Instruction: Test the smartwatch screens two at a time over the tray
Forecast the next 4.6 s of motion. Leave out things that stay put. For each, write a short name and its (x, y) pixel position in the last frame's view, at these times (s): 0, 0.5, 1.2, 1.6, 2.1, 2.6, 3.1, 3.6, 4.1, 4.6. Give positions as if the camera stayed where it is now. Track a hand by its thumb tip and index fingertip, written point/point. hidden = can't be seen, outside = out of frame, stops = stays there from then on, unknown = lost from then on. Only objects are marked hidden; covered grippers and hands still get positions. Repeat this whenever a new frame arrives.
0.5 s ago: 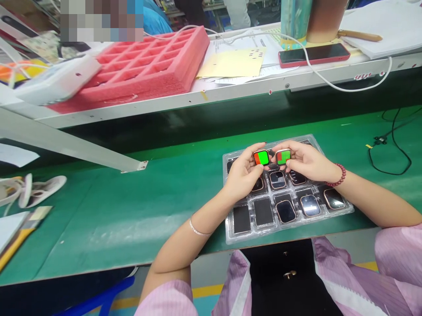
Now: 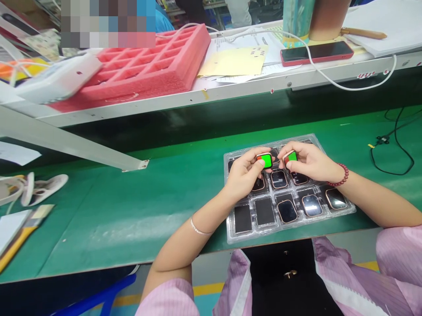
rose-gold smartwatch body: (264, 161) (265, 161) (260, 159) (259, 154) (256, 145) (264, 158) (266, 159) stops
rose-gold smartwatch body: (290, 158) (289, 159) (284, 158) (286, 151) (293, 140) (290, 154) (289, 156) (290, 156) (290, 157) (288, 160)
left hand: (268, 159)/(271, 152) (266, 162)/(272, 153) (268, 167)/(267, 150) (272, 167)/(262, 140) (255, 141)/(266, 149) (270, 165)/(270, 148) (270, 169)/(272, 149) (269, 171)/(272, 151) (270, 165)/(271, 151) (271, 165)/(271, 154)
right hand: (283, 166)/(280, 161) (285, 165)/(279, 157) (286, 168)/(271, 155) (284, 168)/(274, 140) (295, 132)/(280, 146) (284, 166)/(280, 154) (285, 167)/(279, 156) (285, 165)/(280, 157) (285, 168)/(279, 159) (284, 166)/(277, 161)

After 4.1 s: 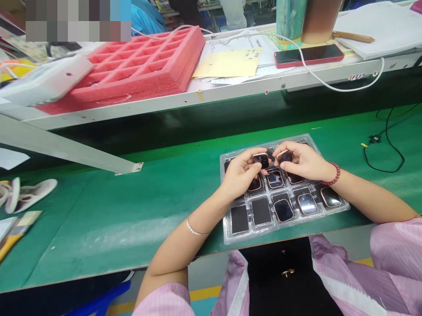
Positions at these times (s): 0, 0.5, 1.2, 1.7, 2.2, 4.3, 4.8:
rose-gold smartwatch body: (260, 161) (260, 161) (259, 159) (258, 188) (252, 194) (246, 172) (259, 164)
left hand: (265, 165)/(267, 152) (267, 165)/(267, 154) (263, 170)/(265, 148) (247, 213)/(278, 167) (247, 221)/(269, 171) (243, 192)/(248, 152) (271, 169)/(266, 160)
right hand: (280, 167)/(275, 159) (280, 166)/(272, 161) (279, 170)/(274, 161) (279, 163)/(276, 155) (290, 147)/(271, 146) unknown

